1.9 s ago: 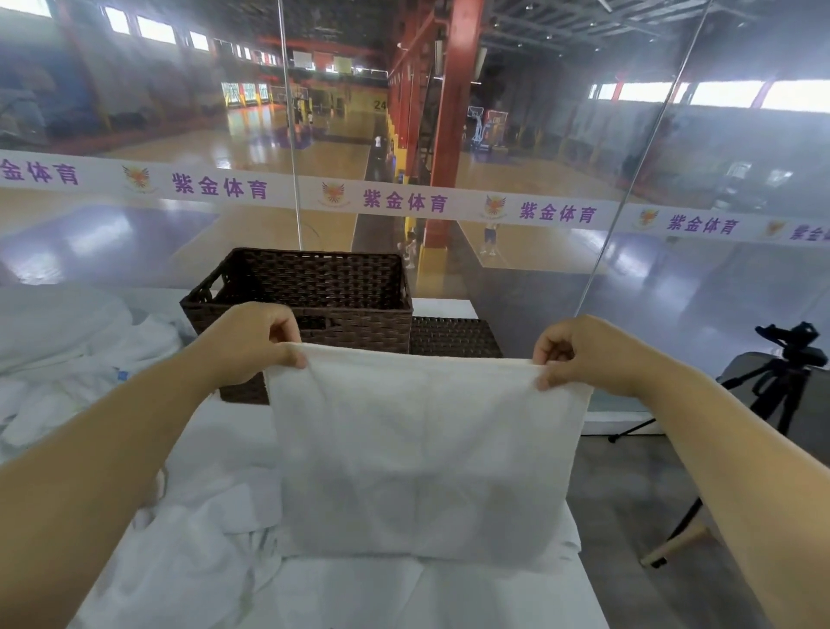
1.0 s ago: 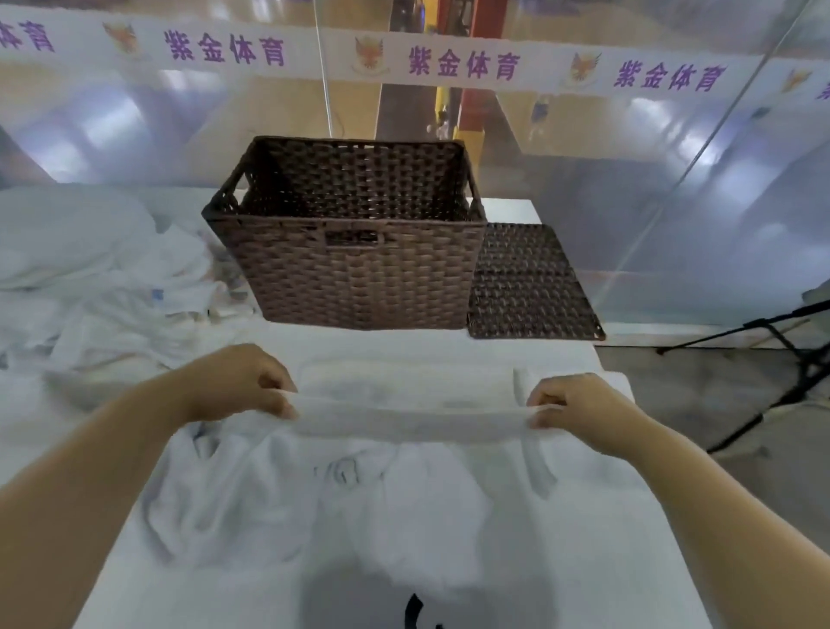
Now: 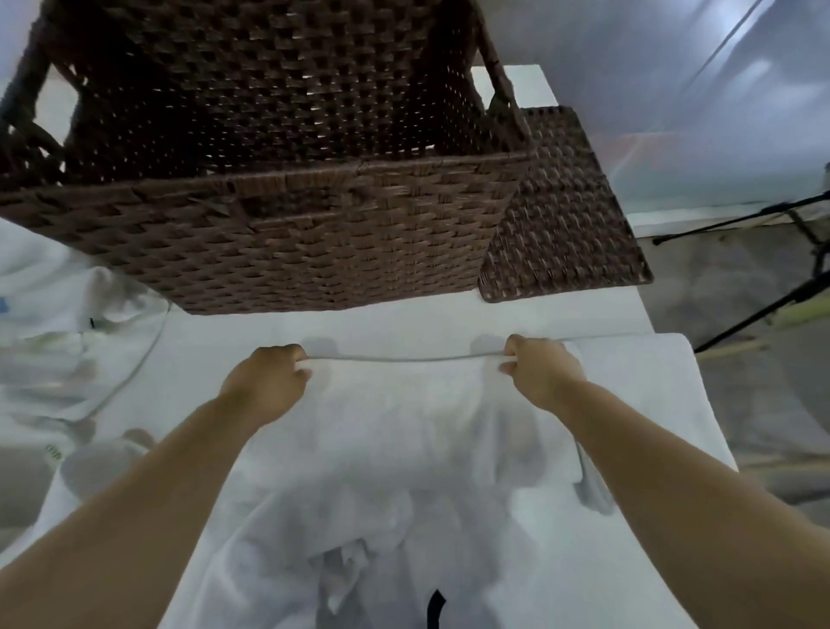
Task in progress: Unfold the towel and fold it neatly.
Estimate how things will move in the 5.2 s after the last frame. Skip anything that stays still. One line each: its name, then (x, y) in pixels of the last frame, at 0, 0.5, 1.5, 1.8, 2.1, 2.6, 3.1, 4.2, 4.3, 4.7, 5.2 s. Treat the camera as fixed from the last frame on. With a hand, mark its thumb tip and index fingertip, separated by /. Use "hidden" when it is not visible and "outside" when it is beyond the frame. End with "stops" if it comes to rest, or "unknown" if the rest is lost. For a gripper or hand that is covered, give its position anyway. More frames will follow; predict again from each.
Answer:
off-white towel: (409, 418) (422, 422) (452, 329) (494, 318) (538, 401) (564, 465) (530, 501) (498, 402) stops
white towel with small label: (363, 551) (363, 551) (363, 551) (363, 551) (363, 551) (363, 551) (363, 551) (363, 551) (363, 551) (272, 542) (250, 556)
left hand: (307, 360)/(304, 358) (407, 372)/(395, 349) (434, 260)/(405, 265) (464, 255)/(425, 226) (526, 348)/(526, 292) (561, 527)/(548, 505) (501, 472)/(472, 425) (323, 499)/(324, 442) (314, 495)/(303, 444) (187, 531)/(146, 482) (102, 556)/(79, 555)
right hand: (503, 354)/(510, 348) (484, 420)/(503, 411) (561, 324)/(558, 320) (641, 331)/(643, 290) (732, 382)/(742, 329) (693, 533)/(743, 532) (628, 467)/(644, 399) (493, 437)/(491, 394) (460, 444)/(458, 405) (349, 520)/(348, 452) (337, 437)/(332, 438)

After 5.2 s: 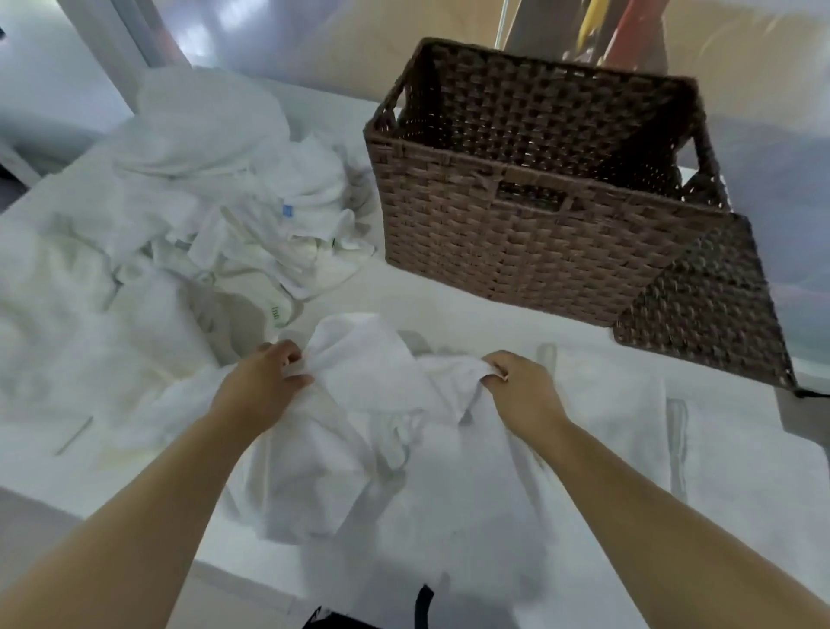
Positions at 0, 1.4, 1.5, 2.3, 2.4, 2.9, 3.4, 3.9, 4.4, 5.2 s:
white towel with small label: (389, 428) (396, 362) (404, 362) (404, 380) (401, 378) (379, 349) (351, 331) (348, 291) (340, 384) (224, 505)
left hand: (310, 375)/(300, 367) (302, 332)/(285, 335) (308, 327)/(295, 329) (366, 309)/(367, 287) (365, 305)/(361, 292) (356, 257)/(342, 272) (298, 171)/(293, 189) (192, 65)/(212, 43) (165, 102)/(161, 69) (5, 159)/outside
right hand: (485, 371)/(477, 372) (396, 444)/(412, 436) (390, 450)/(405, 455) (362, 422)/(373, 436) (364, 420)/(359, 430) (407, 396)/(402, 410) (550, 333)/(557, 339) (770, 191)/outside (764, 236)/(815, 179) (814, 318)/(824, 325)

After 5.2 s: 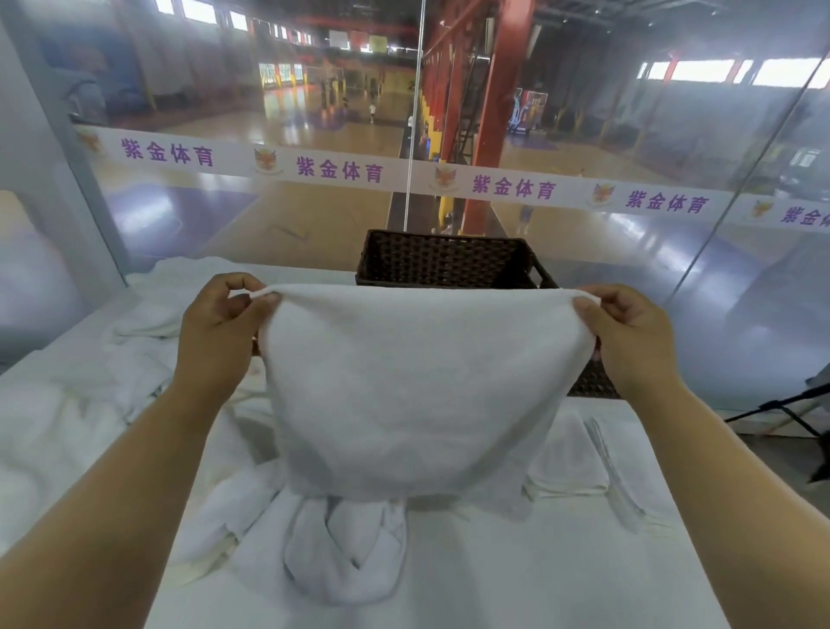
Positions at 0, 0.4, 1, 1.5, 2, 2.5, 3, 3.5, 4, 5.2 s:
white towel with small label: (415, 389) (380, 467) (377, 495) (374, 512) (368, 513) (371, 508) (372, 501) (401, 418) (380, 496) (382, 504)
left hand: (270, 288)/(264, 288) (287, 346)/(282, 346) (327, 489)/(330, 493) outside/(322, 581) outside/(314, 582) (340, 624)/(320, 589) (299, 536)/(311, 535) (294, 388)/(319, 385) outside/(305, 600) (307, 607)/(319, 602)
right hand: (578, 296)/(576, 293) (501, 363)/(499, 365) (453, 504)/(455, 506) (431, 626)/(430, 583) outside/(419, 607) (424, 577)/(429, 596) (467, 572)/(447, 573) (507, 386)/(485, 379) (493, 628)/(453, 598) outside

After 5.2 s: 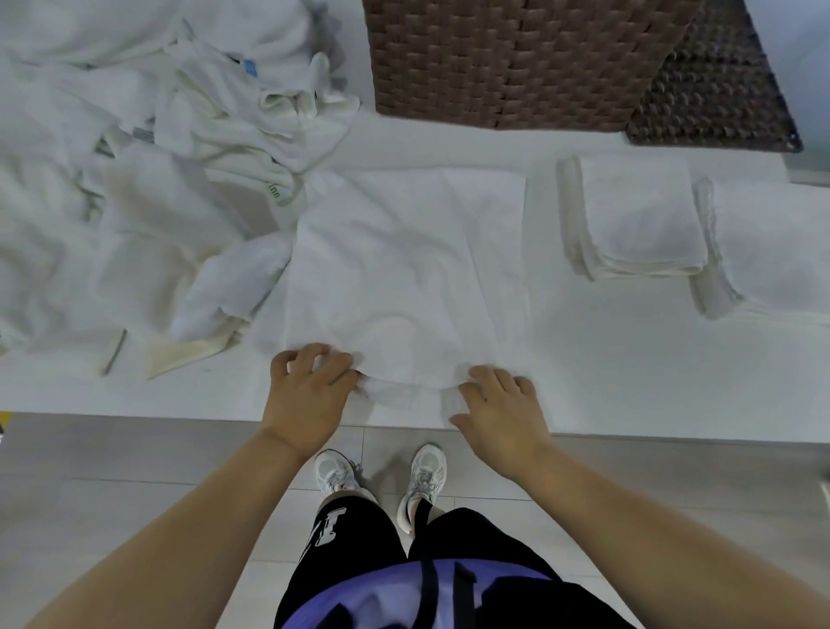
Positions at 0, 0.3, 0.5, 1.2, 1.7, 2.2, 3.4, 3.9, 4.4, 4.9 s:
white towel with small label: (409, 285) (411, 281) (411, 283) (418, 258) (477, 96) (617, 30) outside (779, 310) (636, 358) (572, 321)
left hand: (333, 380)/(345, 377) (351, 361)/(343, 366) (376, 361)/(334, 371) (345, 306)/(330, 307) (315, 10)/(271, 33) outside outside (601, 312)/(622, 330) (505, 361)/(511, 380) (481, 253)/(482, 255)
right hand: (460, 435)/(475, 405) (469, 425)/(477, 398) (477, 384)/(486, 383) (520, 309)/(529, 313) outside unknown

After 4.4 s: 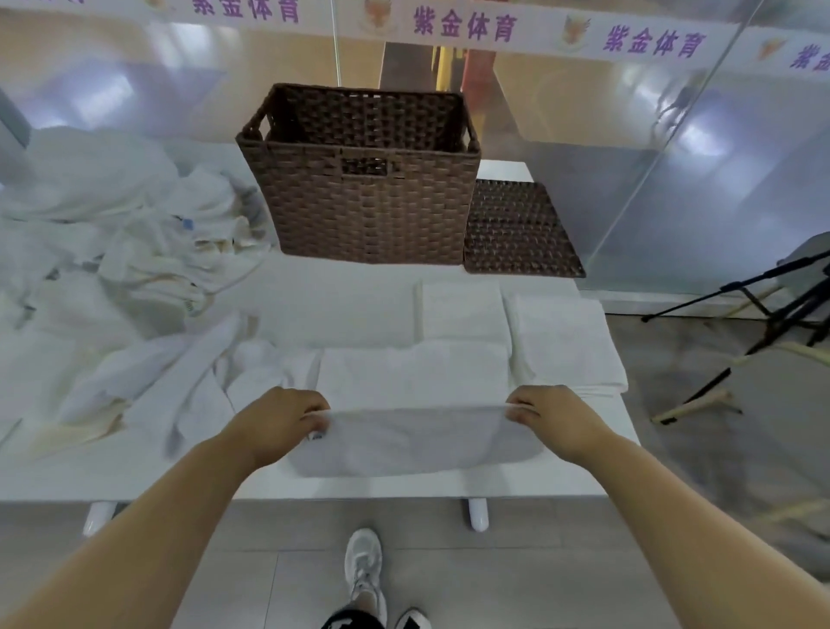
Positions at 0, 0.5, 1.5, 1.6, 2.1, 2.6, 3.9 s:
white towel with small label: (415, 409) (407, 403) (414, 412) (415, 407) (409, 264) (401, 289) (377, 354)
left hand: (321, 416)/(323, 430) (336, 345)/(339, 347) (358, 362)/(340, 357) (358, 356)/(333, 354) (332, 235)/(323, 231) (329, 282)/(327, 272) (349, 313)/(335, 321)
right hand: (510, 410)/(511, 418) (491, 336)/(490, 342) (482, 349)/(484, 354) (488, 347)/(491, 353) (488, 244)/(489, 246) (473, 193)/(463, 194) (412, 338)/(414, 347)

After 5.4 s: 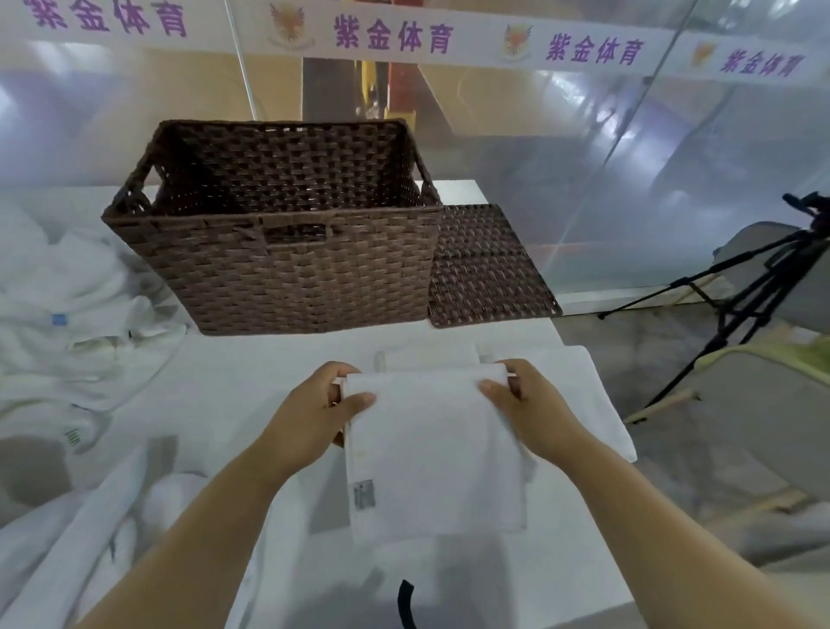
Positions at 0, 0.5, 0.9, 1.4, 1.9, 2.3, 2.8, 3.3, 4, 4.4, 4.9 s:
white towel with small label: (434, 451) (445, 412) (448, 391) (444, 405) (450, 394) stops
long white towel: (104, 532) (104, 532) (104, 532) (104, 532) (104, 532) (104, 532) (153, 555) (129, 471) (208, 525) (235, 511) (269, 495)
left hand: (372, 389)/(367, 382) (410, 397)/(400, 396) (409, 373)/(404, 373) (391, 398)/(377, 405) (269, 489)/(258, 489) (72, 608)/(58, 561) (61, 565)/(57, 563) outside (134, 586)/(145, 534) (63, 460)/(78, 445) (209, 511)/(184, 506)
right hand: (483, 377)/(490, 368) (476, 397)/(492, 378) (486, 366)/(491, 355) (482, 361)/(494, 342) (375, 440)/(376, 404) (227, 553)/(241, 503) (226, 524)/(229, 510) (280, 470)/(302, 482) (260, 528)/(269, 516) (259, 485)/(263, 492) (336, 488)/(361, 480)

